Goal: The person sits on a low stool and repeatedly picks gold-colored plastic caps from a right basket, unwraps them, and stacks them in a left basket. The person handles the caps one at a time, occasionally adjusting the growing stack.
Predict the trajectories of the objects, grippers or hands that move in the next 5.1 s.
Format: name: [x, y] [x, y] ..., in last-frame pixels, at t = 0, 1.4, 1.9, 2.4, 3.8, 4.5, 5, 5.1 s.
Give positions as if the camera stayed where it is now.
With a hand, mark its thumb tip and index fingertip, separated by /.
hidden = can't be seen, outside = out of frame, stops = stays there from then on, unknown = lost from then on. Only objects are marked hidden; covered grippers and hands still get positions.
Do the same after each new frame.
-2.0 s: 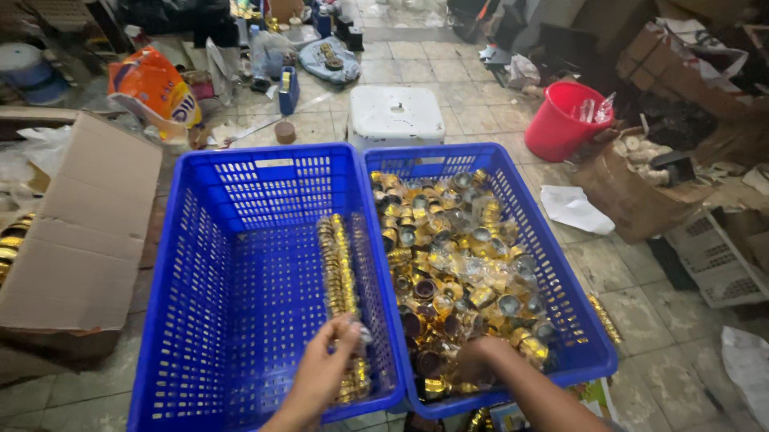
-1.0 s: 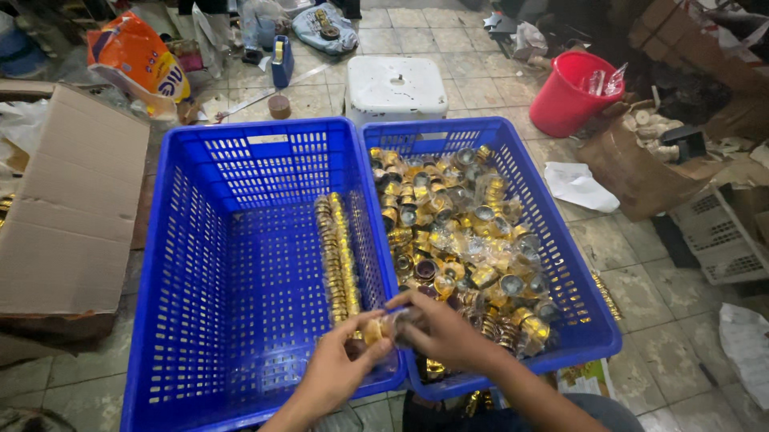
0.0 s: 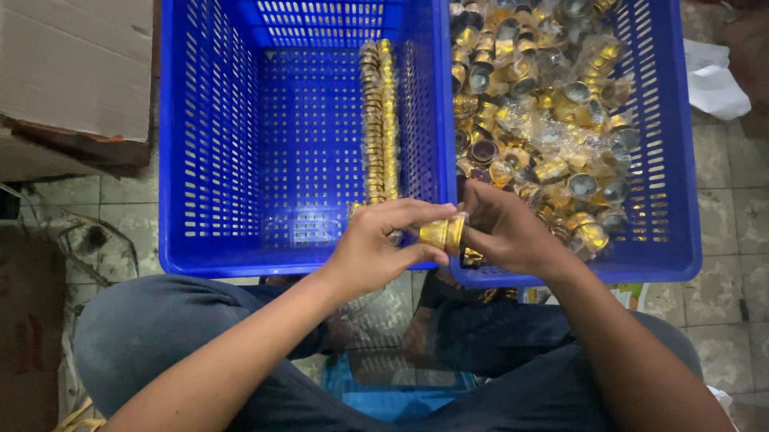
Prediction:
gold plastic cap: [442, 234] [398, 194] [352, 149] [349, 202] hidden hidden hidden hidden
wrapped gold plastic caps: [586, 232] [586, 232] [586, 232] [586, 232] [586, 232] [591, 221] [558, 155] [473, 175]
left hand: [452, 262]/[454, 212] [410, 213]/[418, 172] [364, 158]/[347, 153] [354, 207]/[347, 202] [367, 193]/[384, 164] [346, 209]/[349, 178] [363, 203]/[372, 179] [392, 223]/[396, 189]
right hand: [449, 225]/[463, 219] [416, 200]/[405, 198] [419, 194]/[407, 167] [425, 204]/[414, 179] [452, 252]/[464, 242] [551, 229]/[600, 196] [548, 197]/[558, 164] [473, 224]/[468, 180]

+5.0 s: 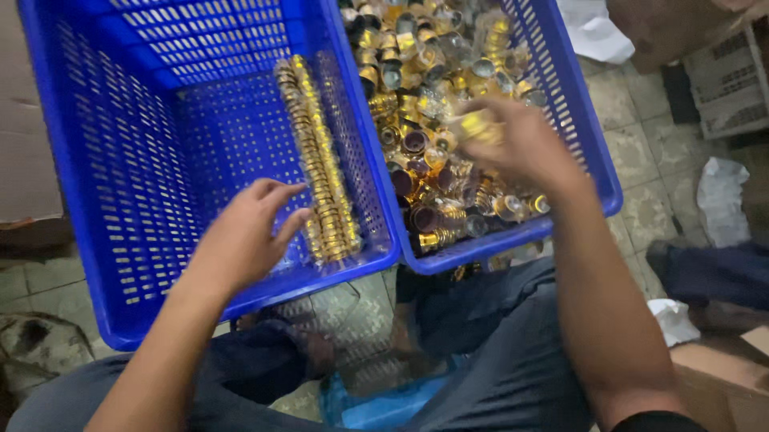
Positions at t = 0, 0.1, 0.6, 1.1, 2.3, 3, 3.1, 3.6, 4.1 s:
wrapped gold plastic caps: [477, 126] [403, 163] [332, 202] [327, 196] [331, 206] [356, 212] [357, 216] [299, 205] [300, 201]
left hand: [302, 215]/[307, 189] [333, 227]/[331, 194] [338, 189]/[342, 201] [353, 217]/[340, 174] [366, 221]/[344, 172] [353, 254]/[369, 184] [355, 258]/[367, 187] [307, 229]/[296, 186] [301, 212]/[299, 190]
right hand: [477, 167]/[479, 135] [413, 208]/[398, 168] [348, 230]/[331, 179] [357, 222]/[339, 163] [330, 232]/[323, 176] [360, 236]/[344, 218] [361, 237]/[346, 226] [332, 262]/[316, 212] [325, 261]/[332, 238]

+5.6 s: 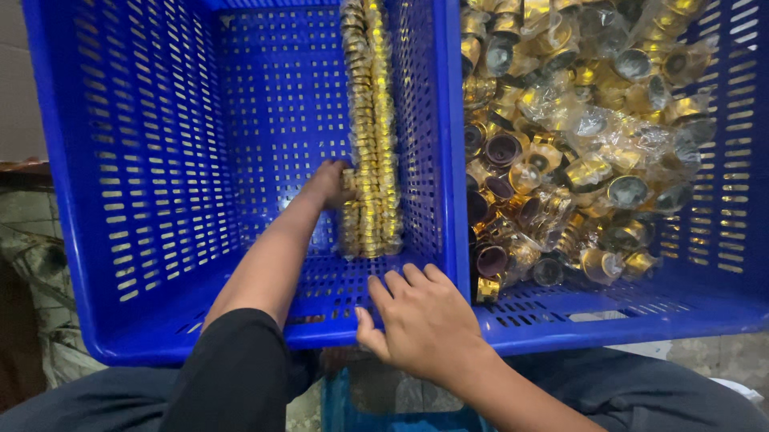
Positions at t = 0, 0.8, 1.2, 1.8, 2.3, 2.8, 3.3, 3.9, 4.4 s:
wrapped gold plastic cap: hidden hidden hidden hidden hidden hidden [568, 184] [558, 234] [348, 276]
left hand: [358, 193]/[347, 165] [350, 208]/[352, 171] [356, 192]/[343, 152] [393, 387]/[401, 308] [369, 313]/[369, 274] [336, 300]/[333, 255] [328, 310]/[323, 263] [400, 344]/[401, 270] [356, 276]/[382, 252]
right hand: [359, 312]/[381, 292] [359, 311]/[383, 297] [361, 315]/[386, 305] [520, 204]/[531, 165] [489, 78]/[520, 13] outside [539, 209]/[541, 154] [541, 256]/[541, 216] [547, 232]/[545, 203]

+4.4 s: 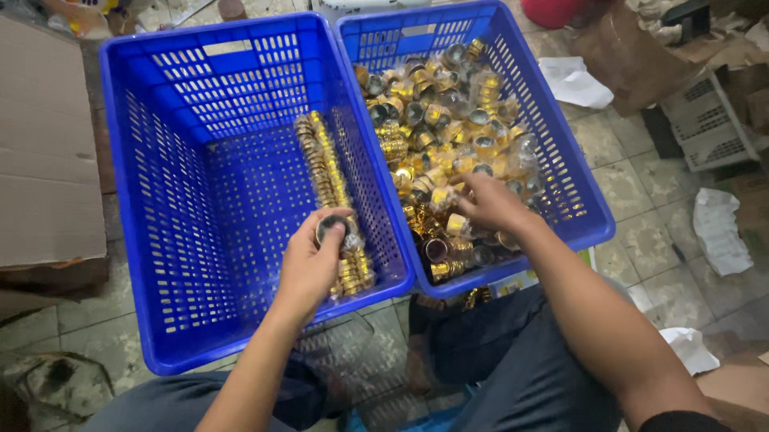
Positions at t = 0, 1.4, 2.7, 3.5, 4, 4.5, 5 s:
wrapped gold plastic cap: [334, 230] [373, 223] [379, 237] [354, 230] [292, 216] [316, 227] [318, 227]
left hand: [339, 227]/[351, 212] [370, 222]/[369, 203] [368, 228]/[375, 231] [356, 246]/[346, 232] [295, 222]/[287, 218] [303, 224]/[310, 224] [308, 244]/[318, 227]
right hand: [453, 202]/[447, 187] [386, 241]/[374, 229] [381, 255]/[378, 235] [379, 251]/[373, 212] [365, 322]/[352, 289] [362, 333]/[358, 293] [357, 328]/[359, 293]

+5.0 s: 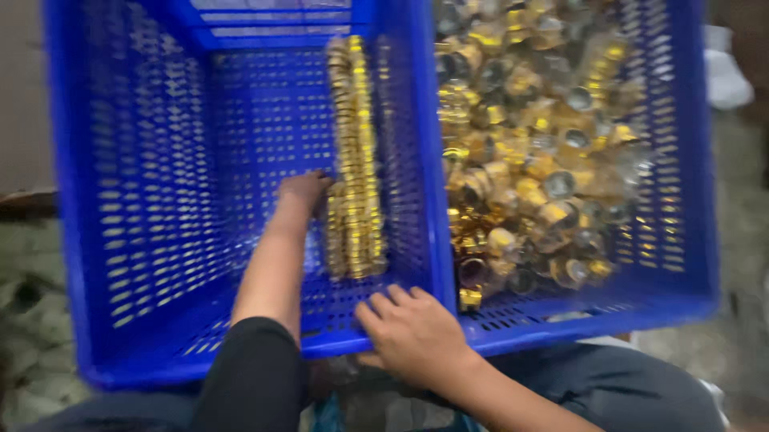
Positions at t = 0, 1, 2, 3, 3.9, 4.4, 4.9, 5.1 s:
wrapped gold plastic cap: hidden [534, 186] [381, 257] [396, 285] [290, 125] [320, 176] stops
left hand: [319, 208]/[334, 187] [337, 198]/[344, 162] [382, 240]/[391, 230] [407, 282]/[393, 245] [297, 119]/[278, 121] [326, 171]/[320, 169] [306, 177]/[324, 171] [305, 178]/[321, 175]
right hand: [358, 361]/[369, 319] [540, 198]/[536, 182] [529, 229]/[531, 228] [419, 314]/[417, 313] [382, 302]/[388, 285] [369, 292]/[386, 291] [372, 289]/[389, 295] [373, 290]/[392, 298]

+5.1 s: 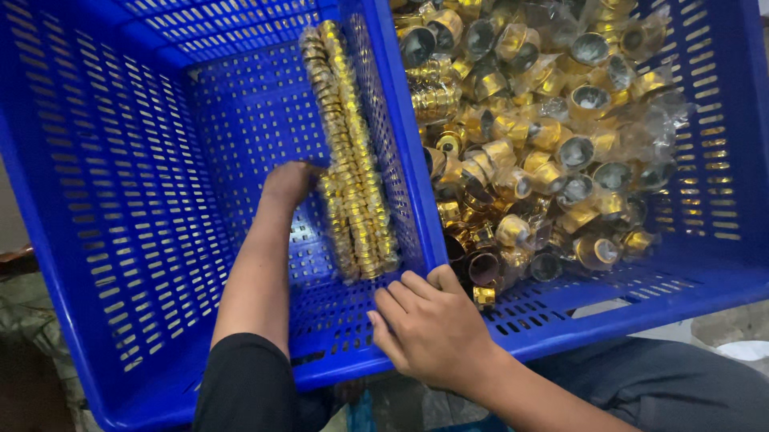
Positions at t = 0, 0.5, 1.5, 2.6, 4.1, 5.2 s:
wrapped gold plastic cap: hidden hidden hidden [585, 194] [371, 279] [395, 325]
left hand: [307, 183]/[323, 176] [329, 202]/[329, 165] [330, 201]/[325, 156] [346, 336]/[355, 295] [342, 282]/[376, 242] [404, 343]/[395, 279]
right hand: [370, 312]/[392, 317] [373, 311]/[392, 311] [374, 301]/[390, 299] [580, 213]/[576, 181] [484, 241]/[499, 225] [428, 353]/[424, 336]

